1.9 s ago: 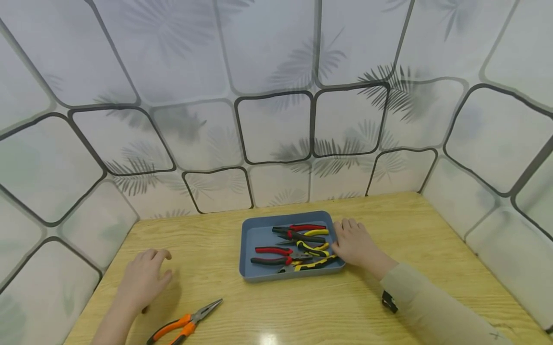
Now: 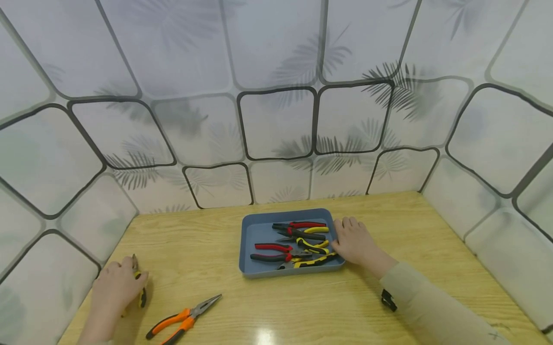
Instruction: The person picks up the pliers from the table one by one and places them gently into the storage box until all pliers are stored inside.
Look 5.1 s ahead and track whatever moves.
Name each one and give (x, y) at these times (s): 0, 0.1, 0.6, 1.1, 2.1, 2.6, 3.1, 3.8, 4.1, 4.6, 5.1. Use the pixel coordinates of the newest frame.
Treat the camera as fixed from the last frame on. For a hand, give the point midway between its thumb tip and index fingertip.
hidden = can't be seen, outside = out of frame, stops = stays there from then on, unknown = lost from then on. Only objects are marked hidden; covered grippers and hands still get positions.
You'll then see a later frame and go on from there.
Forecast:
yellow and black needle-nose pliers: (137, 276) (137, 276) (138, 276) (138, 277) (136, 276) (135, 275) (135, 273) (141, 269) (146, 266) (153, 263) (160, 259)
left hand: (139, 269) (140, 268) (138, 273) (138, 279) (135, 286) (133, 282) (136, 276) (145, 272) (149, 268) (155, 264) (162, 258)

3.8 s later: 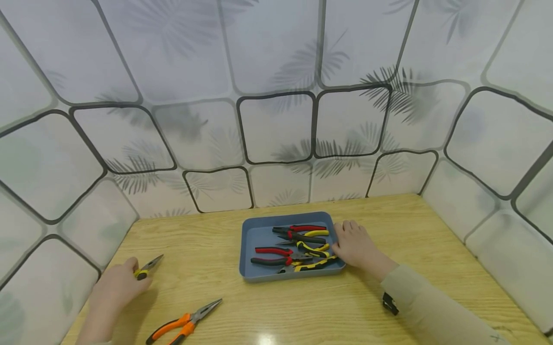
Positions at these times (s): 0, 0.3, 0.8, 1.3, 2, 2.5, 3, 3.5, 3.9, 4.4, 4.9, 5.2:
yellow and black needle-nose pliers: (141, 273) (146, 270) (153, 266) (160, 263) (171, 265) (178, 266) (185, 262) (190, 260) (196, 257) (203, 254) (210, 253) (215, 252)
left hand: (145, 276) (149, 273) (155, 268) (162, 262) (173, 266) (179, 269) (187, 266) (192, 264) (197, 259) (201, 257) (210, 256) (215, 254)

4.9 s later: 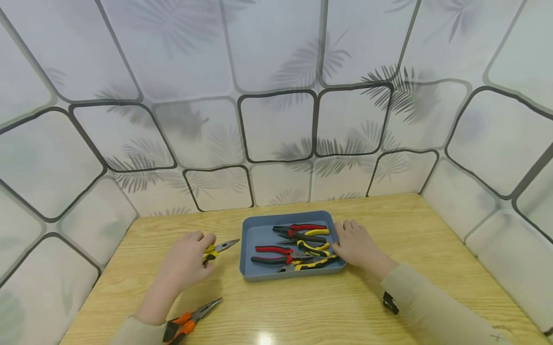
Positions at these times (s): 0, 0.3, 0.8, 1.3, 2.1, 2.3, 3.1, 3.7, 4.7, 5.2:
yellow and black needle-nose pliers: (210, 252) (216, 251) (225, 251) (235, 251) (252, 251) (255, 251) (266, 252) (273, 254) (279, 254) (279, 253)
left hand: (210, 255) (215, 253) (224, 253) (234, 252) (250, 253) (252, 253) (263, 253) (271, 255) (278, 254) (278, 253)

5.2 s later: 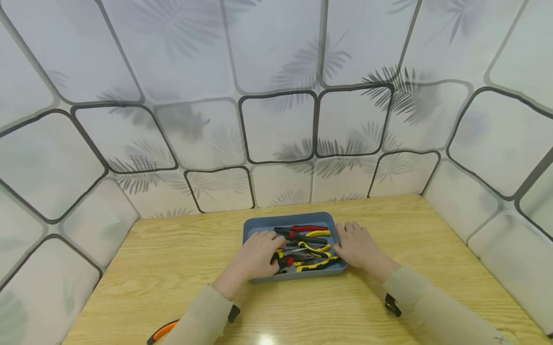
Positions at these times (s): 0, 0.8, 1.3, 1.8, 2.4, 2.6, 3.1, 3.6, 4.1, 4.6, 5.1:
left hand: (279, 254) (278, 254) (269, 256) (263, 255) (253, 253) (251, 254) (243, 256) (238, 260) (234, 265) (229, 269) (224, 276)

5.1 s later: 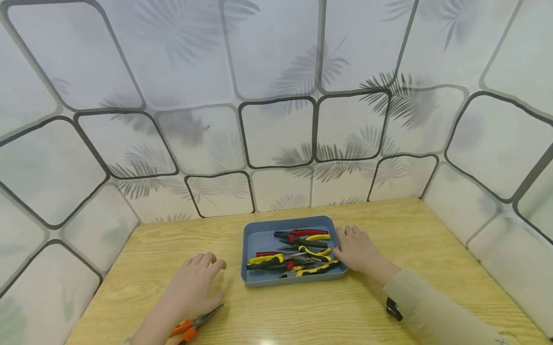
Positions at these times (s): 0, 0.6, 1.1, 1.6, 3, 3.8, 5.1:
left hand: (224, 280) (221, 292) (213, 300) (207, 306) (200, 324) (199, 330) unknown

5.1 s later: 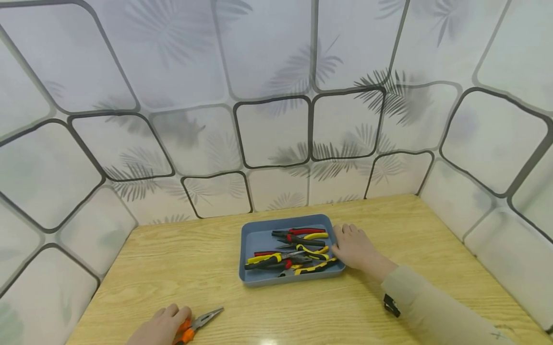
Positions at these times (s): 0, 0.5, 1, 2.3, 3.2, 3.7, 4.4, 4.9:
orange and black needle-nose pliers: hidden (185, 330) hidden (186, 316) (193, 305) (198, 299) (204, 294) (211, 288)

